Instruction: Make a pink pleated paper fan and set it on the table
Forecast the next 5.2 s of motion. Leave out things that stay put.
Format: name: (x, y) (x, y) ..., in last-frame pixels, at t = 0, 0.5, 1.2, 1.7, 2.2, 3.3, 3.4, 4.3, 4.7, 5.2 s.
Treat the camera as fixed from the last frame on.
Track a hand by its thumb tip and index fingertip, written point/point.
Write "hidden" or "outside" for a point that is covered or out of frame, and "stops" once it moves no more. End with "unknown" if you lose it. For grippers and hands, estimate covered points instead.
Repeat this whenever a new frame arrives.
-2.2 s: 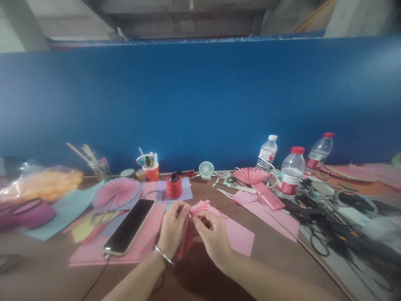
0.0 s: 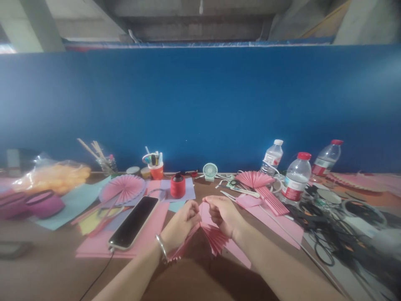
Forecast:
pink pleated paper fan: (203, 227) (204, 229) (174, 198) (164, 193) (191, 210) (196, 213) (198, 214) (201, 219) (200, 218) (198, 216)
thin red thread: hidden hidden (185, 208) hidden hidden hidden hidden (200, 215) stops
left hand: (201, 215)/(199, 214) (202, 221)/(200, 219) (171, 192)/(165, 198) (162, 191)/(154, 195) (191, 205)/(185, 208) (197, 209)/(191, 209) (197, 210)/(193, 210) (197, 216)/(197, 220) (197, 212)/(198, 217) (198, 211)/(199, 214)
right hand: (208, 199)/(206, 201) (206, 202)/(204, 205) (198, 215)/(195, 221) (229, 197)/(225, 202) (192, 215)/(187, 209) (198, 213)/(196, 213) (200, 211)/(198, 214) (201, 215)/(199, 216) stops

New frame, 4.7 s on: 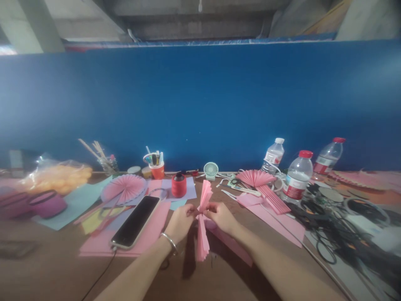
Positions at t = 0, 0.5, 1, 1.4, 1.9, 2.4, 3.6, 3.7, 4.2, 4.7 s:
pink pleated paper fan: (202, 217) (199, 215) (203, 216) (198, 218) (207, 239) (204, 230) (175, 194) (176, 194) (198, 207) (202, 208)
thin red thread: (200, 212) (200, 212) (202, 212) (202, 214) (203, 229) hidden hidden hidden (195, 207) (201, 209)
left hand: (199, 211)/(199, 216) (200, 210)/(201, 213) (201, 213)/(201, 214) (201, 213)/(200, 217) (197, 231)/(198, 237) (195, 226)/(197, 231) (172, 193)/(173, 197) (172, 193)/(173, 197) (194, 208)/(195, 214) (197, 212)/(201, 216)
right hand: (204, 212)/(201, 214) (204, 212)/(203, 216) (203, 211)/(203, 216) (207, 213)/(209, 217) (208, 214)/(213, 220) (205, 207)/(200, 214) (247, 183)/(242, 187) (238, 189)/(236, 192) (195, 216)/(193, 211) (202, 208)/(197, 215)

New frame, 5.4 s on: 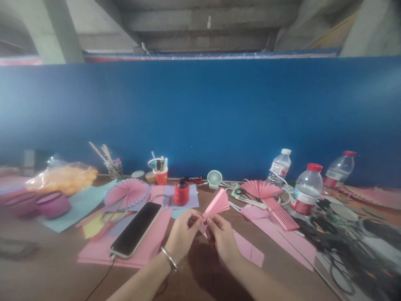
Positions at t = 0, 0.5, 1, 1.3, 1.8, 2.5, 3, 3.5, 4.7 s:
pink pleated paper fan: (207, 215) (204, 216) (204, 218) (203, 217) (199, 216) (200, 220) (203, 221) (204, 222) (199, 221)
thin red thread: (204, 219) (201, 219) (201, 220) (200, 220) (197, 213) (200, 217) (203, 219) (203, 219) (200, 218)

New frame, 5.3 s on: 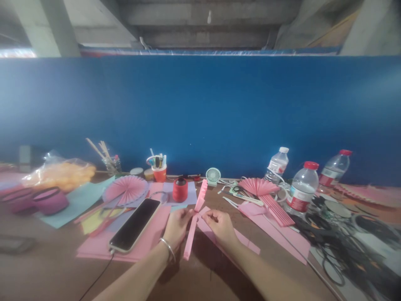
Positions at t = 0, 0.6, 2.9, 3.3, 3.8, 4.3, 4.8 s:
pink pleated paper fan: (195, 217) (197, 214) (206, 225) (210, 226) (199, 212) (201, 214) (190, 206)
left hand: (195, 210)/(195, 220) (195, 208)/(194, 218) (200, 218)/(198, 227) (200, 220)/(200, 226) (192, 210)/(194, 216) (194, 213)/(196, 218) (187, 203)/(187, 212)
right hand: (205, 216)/(202, 221) (204, 219)/(201, 217) (209, 213)/(212, 219) (209, 215)/(208, 222) (202, 222)/(201, 230) (203, 224)/(198, 226) (203, 229)/(199, 229)

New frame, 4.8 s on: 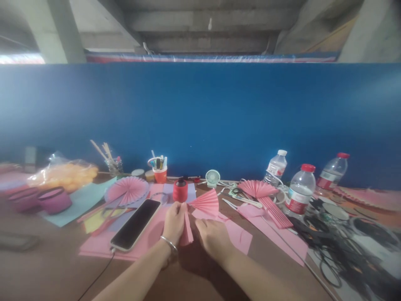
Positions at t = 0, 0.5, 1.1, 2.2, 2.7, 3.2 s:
pink pleated paper fan: (190, 207) (188, 208) hidden (192, 227) (194, 214) (200, 215)
thin red thread: (192, 214) (197, 211) (200, 210) hidden (195, 218) hidden
right hand: (202, 229)/(198, 230) (207, 215)/(204, 221) (210, 208)/(207, 214) (204, 223)/(202, 230) (205, 232)/(202, 236) (206, 212)/(200, 221)

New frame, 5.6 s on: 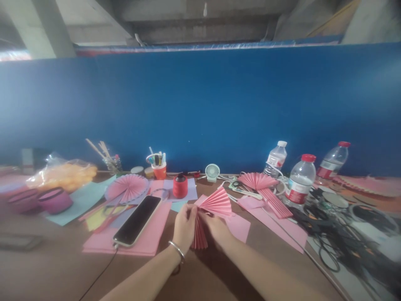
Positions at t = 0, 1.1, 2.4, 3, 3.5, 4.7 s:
pink pleated paper fan: (200, 211) (202, 213) (205, 218) (205, 217) (209, 222) (207, 231)
left hand: (195, 207)/(197, 212) (199, 208)/(198, 214) (203, 218)/(201, 218) (203, 214)/(201, 218) (203, 224)/(205, 226) (199, 228)/(197, 232)
right hand: (200, 211)/(197, 212) (204, 212)/(202, 213) (204, 214)/(207, 219) (204, 213)/(208, 220) (207, 221)/(207, 219) (213, 224)/(211, 230)

